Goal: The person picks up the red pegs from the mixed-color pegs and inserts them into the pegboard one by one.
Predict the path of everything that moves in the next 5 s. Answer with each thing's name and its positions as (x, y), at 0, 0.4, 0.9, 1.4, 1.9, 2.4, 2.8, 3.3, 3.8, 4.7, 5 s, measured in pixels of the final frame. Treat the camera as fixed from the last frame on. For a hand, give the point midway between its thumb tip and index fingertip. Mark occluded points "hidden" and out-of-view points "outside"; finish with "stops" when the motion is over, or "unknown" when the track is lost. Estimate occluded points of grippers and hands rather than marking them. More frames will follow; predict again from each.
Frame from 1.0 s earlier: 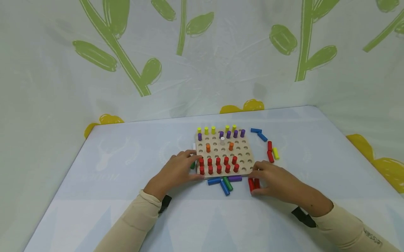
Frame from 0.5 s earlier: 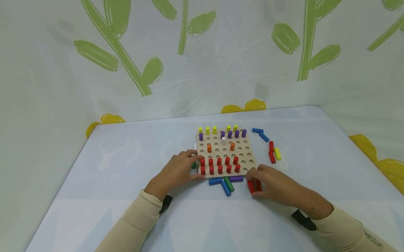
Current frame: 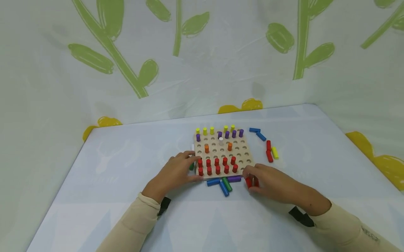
red wooden peg: (249, 182) (245, 169) (243, 158) stops
right hand: (246, 188) (242, 173) (242, 161) (242, 163) (241, 165) (240, 165) (240, 162) (257, 148) (267, 147) (264, 147) (259, 150)

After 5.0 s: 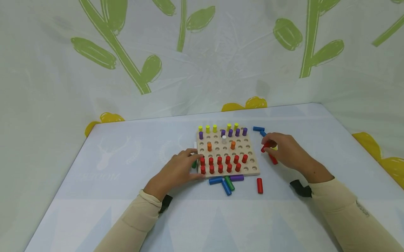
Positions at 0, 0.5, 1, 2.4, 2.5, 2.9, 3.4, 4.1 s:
red wooden peg: (265, 147) (255, 156) stops
red wooden peg: (260, 185) (260, 185) (260, 185) (260, 185) (260, 185) (259, 184) (257, 171) (248, 165)
right hand: (263, 149) (252, 159) (250, 161) (257, 183) (257, 186) (255, 189) (252, 177) (243, 168)

